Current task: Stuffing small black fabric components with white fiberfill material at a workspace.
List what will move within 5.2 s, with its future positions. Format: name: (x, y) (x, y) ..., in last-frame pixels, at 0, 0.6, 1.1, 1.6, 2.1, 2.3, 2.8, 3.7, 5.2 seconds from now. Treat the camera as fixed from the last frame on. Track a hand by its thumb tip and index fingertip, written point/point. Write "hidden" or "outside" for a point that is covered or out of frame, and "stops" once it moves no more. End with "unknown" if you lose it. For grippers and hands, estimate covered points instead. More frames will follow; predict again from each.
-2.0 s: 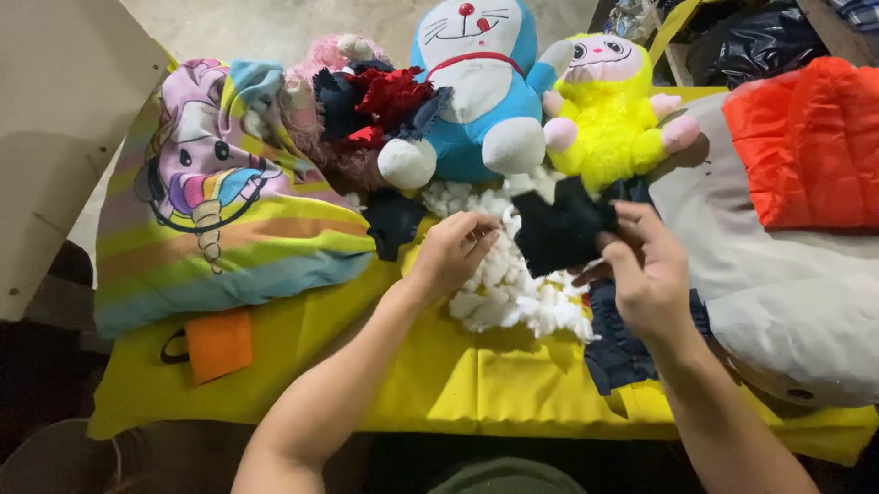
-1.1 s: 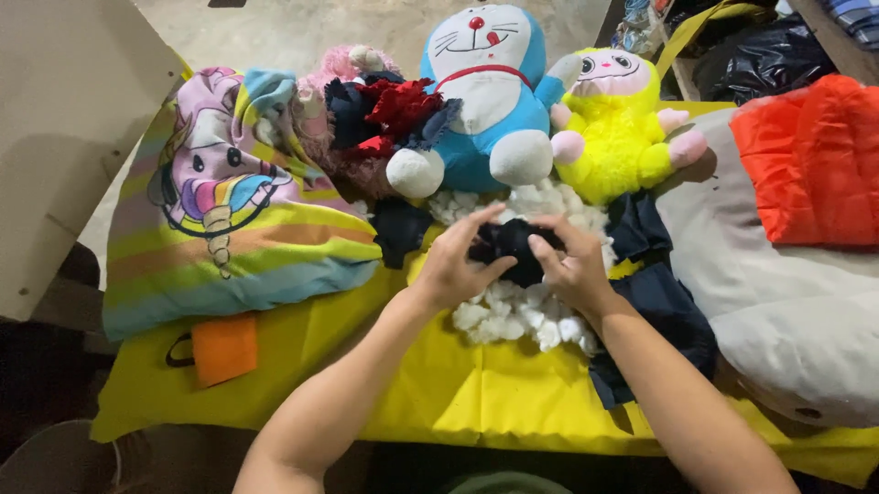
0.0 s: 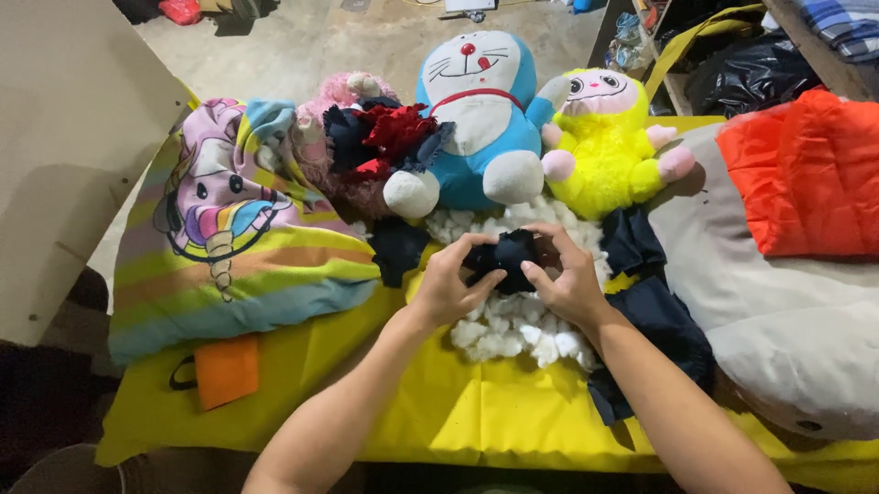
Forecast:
right hand: (520, 261)/(524, 228) (526, 257)/(523, 243) (531, 261)/(521, 250) (521, 263)/(517, 255) (519, 265)/(516, 259) (519, 265)/(516, 260) (517, 263)/(516, 261) (512, 273)/(515, 271) (511, 272)/(509, 270)

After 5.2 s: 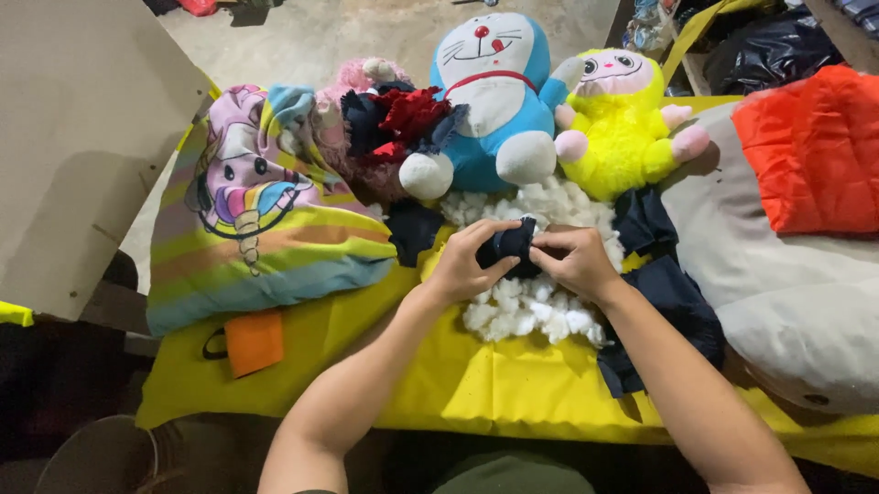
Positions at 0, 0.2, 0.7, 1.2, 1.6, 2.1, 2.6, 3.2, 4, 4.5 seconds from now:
small black fabric pouch: (510, 247) (512, 247) (506, 241) (505, 237) (504, 239) (502, 268) stops
small tuft of white fiberfill: hidden hidden (540, 230) (549, 234) (558, 236) (535, 239) (521, 240) hidden hidden hidden
left hand: (516, 256)/(521, 223) (518, 257)/(525, 226) (508, 249)/(515, 217) (502, 237)/(501, 205) (504, 236)/(498, 205) (514, 268)/(511, 249) (513, 249)/(511, 239) (500, 235)/(502, 222) (510, 235)/(507, 231) (507, 232)/(505, 231)
right hand: (524, 249)/(522, 247) (525, 252)/(523, 248) (553, 223)/(555, 223) (560, 233)/(557, 225) (575, 230)/(557, 236) (550, 238)/(546, 234) (539, 232)/(542, 233) (529, 242)/(529, 233) (524, 258)/(519, 246) (525, 258)/(521, 251)

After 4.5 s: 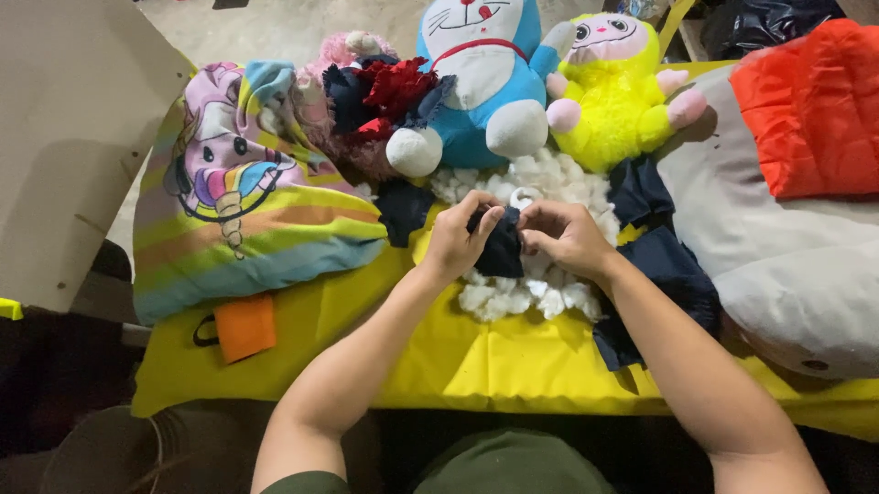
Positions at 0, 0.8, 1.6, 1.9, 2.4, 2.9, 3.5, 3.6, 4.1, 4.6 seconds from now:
small black fabric pouch: (499, 242) (509, 218) (508, 226) (509, 231) (509, 229) (510, 224) (506, 213) (504, 211) (505, 219) (505, 225)
left hand: (500, 208)/(498, 208) (510, 216)/(500, 188) (503, 208)/(499, 214) (509, 215)/(500, 216) (505, 212)/(501, 212) (505, 209)/(497, 206) (497, 203)/(491, 199) (494, 200)/(490, 197) (496, 205)/(497, 204) (510, 216)/(505, 209)
right hand: (519, 235)/(515, 228) (537, 211)/(534, 202) (525, 222)/(521, 216) (519, 228)/(519, 233) (521, 227)/(513, 223) (528, 209)/(522, 207) (567, 177)/(569, 179) (546, 194)/(550, 182) (525, 217)/(522, 207) (517, 224)/(516, 208)

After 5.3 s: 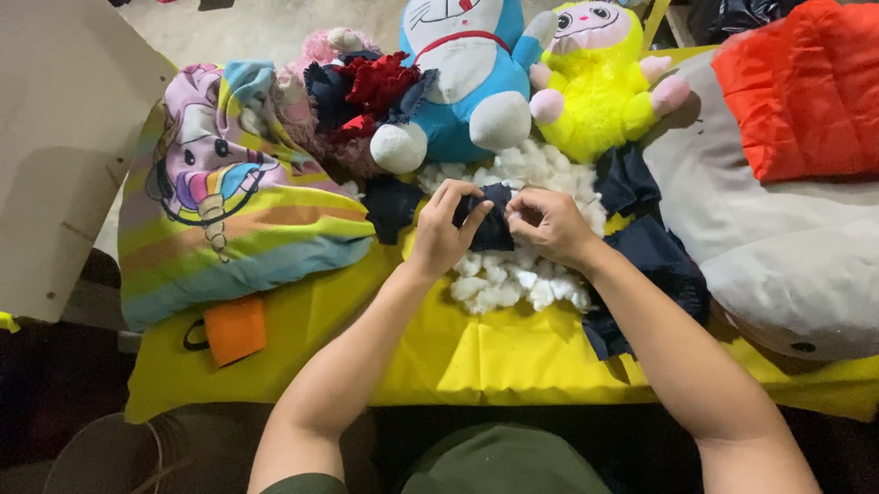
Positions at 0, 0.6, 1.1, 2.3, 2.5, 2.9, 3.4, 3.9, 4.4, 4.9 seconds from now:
small black fabric pouch: (489, 218) (485, 214) (490, 208) (492, 218) (488, 216) (485, 224) (484, 224) (480, 222) (471, 213) (476, 238)
left hand: (487, 199)/(480, 196) (483, 199)/(480, 195) (501, 223)/(493, 180) (485, 202)/(483, 205) (481, 202)/(477, 202) (485, 204)/(483, 204) (477, 194)/(477, 200) (495, 212)/(477, 197) (458, 197)/(465, 189) (491, 211)/(498, 195)
right hand: (502, 218)/(509, 219) (498, 219)/(495, 201) (514, 207)/(505, 195) (517, 215)/(508, 202) (515, 216)/(501, 203) (502, 219)/(497, 207) (498, 213)/(498, 213) (531, 177)/(535, 184) (543, 191)/(549, 173) (501, 204)/(503, 194)

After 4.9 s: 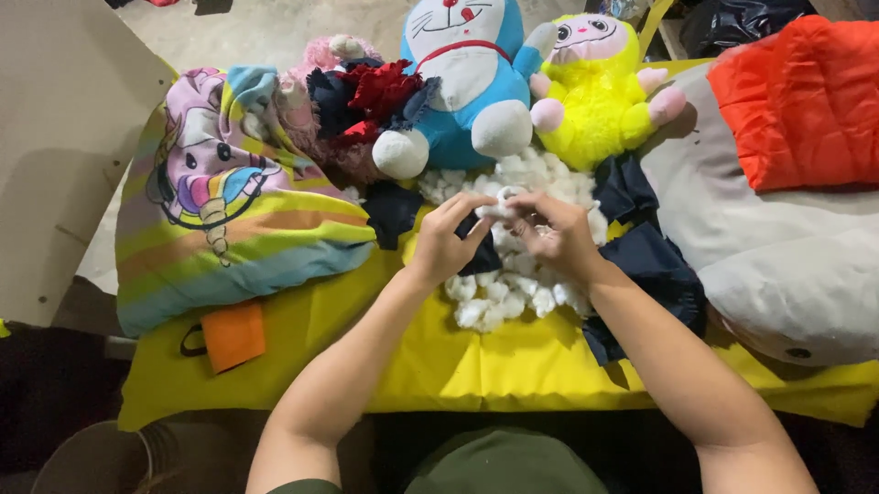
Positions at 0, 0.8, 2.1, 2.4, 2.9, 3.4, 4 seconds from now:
small black fabric pouch: (478, 244) (477, 235) (469, 232) (464, 229) (491, 224) (511, 217) (505, 204)
left hand: (493, 218)/(500, 202) (481, 203)/(485, 202) (477, 199)/(456, 214) (463, 192)/(449, 218) (474, 197)/(467, 206) (502, 224)/(502, 212) (486, 212)/(484, 206)
right hand: (502, 211)/(505, 201) (517, 218)/(513, 211) (513, 213)/(511, 207) (529, 206)/(522, 195) (516, 207)/(513, 201) (528, 193)/(525, 193) (486, 223)/(506, 172)

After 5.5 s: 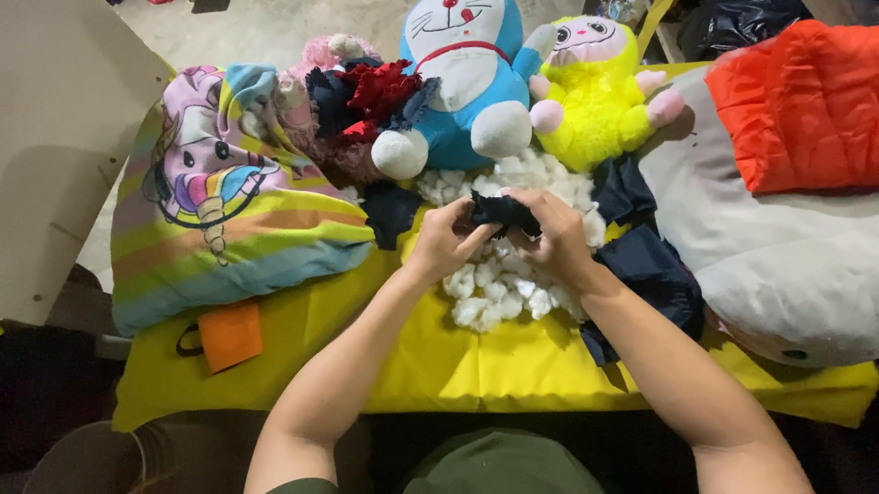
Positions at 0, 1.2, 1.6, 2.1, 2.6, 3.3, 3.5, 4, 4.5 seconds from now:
small black fabric pouch: (503, 213) (554, 181) (516, 204) (509, 200) (507, 206) (502, 205) (506, 208) stops
left hand: (496, 226)/(485, 212) (488, 219)/(478, 208) (492, 213)/(485, 208) (488, 208)/(480, 210) (491, 218)/(485, 209) (486, 212)/(475, 193) (491, 213)/(482, 203) (490, 213)/(485, 207) (482, 204)/(481, 202)
right hand: (503, 220)/(502, 194) (569, 199)/(581, 158) (516, 219)/(524, 180) (505, 214)/(518, 183) (509, 208)/(523, 196) stops

